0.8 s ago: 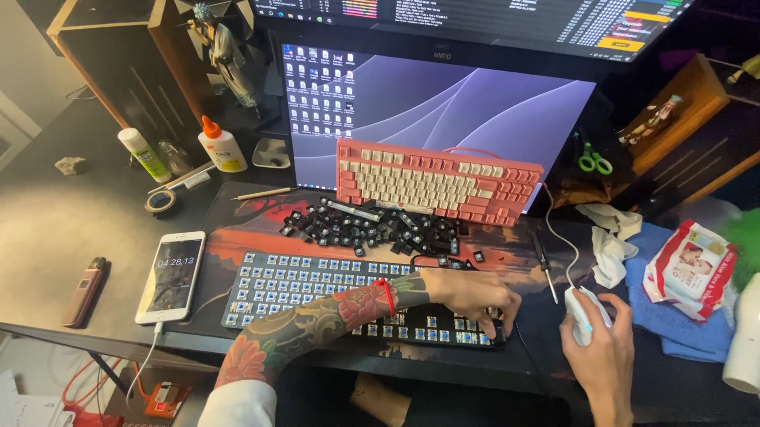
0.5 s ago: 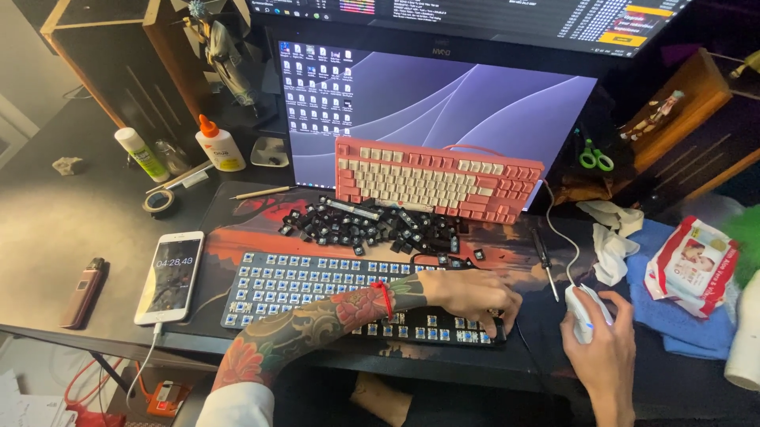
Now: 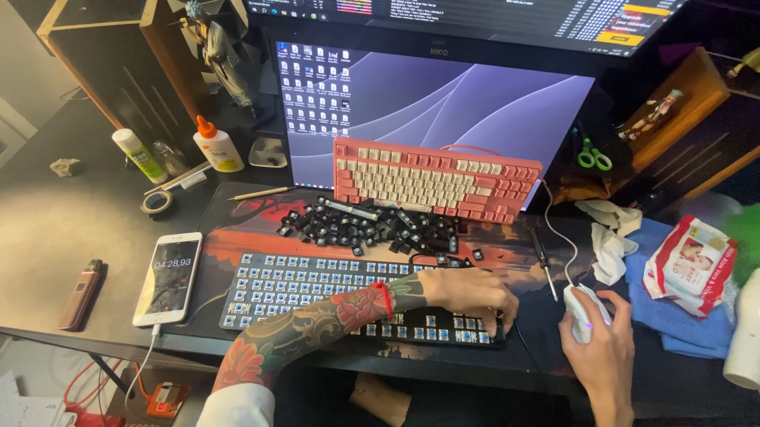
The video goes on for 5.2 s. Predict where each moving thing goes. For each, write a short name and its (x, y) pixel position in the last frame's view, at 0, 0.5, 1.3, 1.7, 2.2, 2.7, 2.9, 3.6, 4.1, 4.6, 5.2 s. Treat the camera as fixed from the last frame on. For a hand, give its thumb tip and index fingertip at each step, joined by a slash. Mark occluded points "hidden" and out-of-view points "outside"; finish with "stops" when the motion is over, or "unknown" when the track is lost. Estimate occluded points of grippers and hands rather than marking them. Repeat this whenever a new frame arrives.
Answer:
left hand: (495, 337)/(503, 329) (496, 336)/(504, 330) (493, 329)/(514, 324) (494, 340)/(503, 323) (494, 347)/(511, 327) (500, 329)/(499, 326) (501, 329)/(511, 322) (488, 352)/(508, 320) (493, 347)/(504, 306) (426, 348)/(412, 268) (416, 359)/(414, 266)
right hand: (568, 319)/(571, 294) (567, 321)/(571, 294) (570, 322)/(572, 297) (566, 323)/(568, 295) (569, 325)/(571, 295) (569, 324)/(570, 296) (565, 322)/(567, 291) (566, 321)/(569, 299) (510, 343)/(512, 309) (500, 346)/(495, 327) (473, 267)/(472, 263)

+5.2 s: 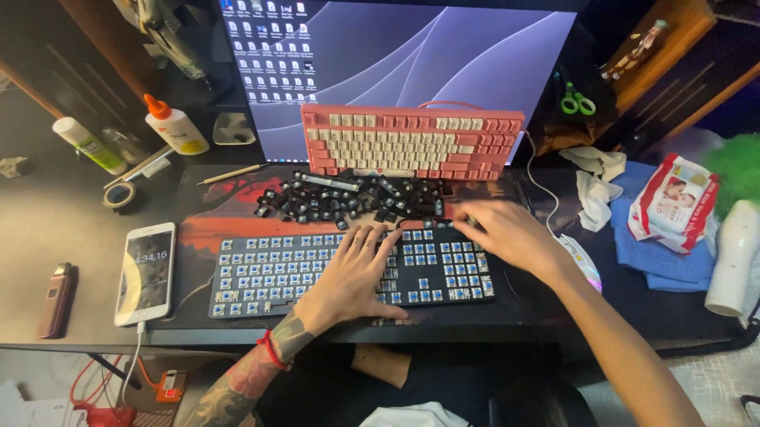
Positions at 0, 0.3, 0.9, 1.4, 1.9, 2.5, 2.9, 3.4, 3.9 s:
black keyboard with exposed blue switches: (353, 272) (353, 272) (372, 292) (394, 283) (402, 282) (411, 282) (412, 283) (410, 282) (397, 280)
small black keycap: hidden hidden (457, 236) (457, 236) (451, 234) (444, 232) (439, 210) stops
left hand: (409, 324)/(399, 233) (394, 321)/(390, 228) (409, 344)/(410, 246) (421, 334)/(402, 248) (323, 335)/(312, 247) (323, 336)/(314, 250) (323, 336)/(313, 250) (326, 332)/(310, 247) (352, 362)/(349, 349)
right hand: (458, 228)/(457, 224) (454, 201)/(465, 207) (529, 289)/(519, 258) (521, 249)/(526, 262) (457, 251)/(454, 242) (446, 238)/(443, 233) (449, 209)/(444, 199) (462, 192)/(454, 181) (460, 235)/(468, 255)

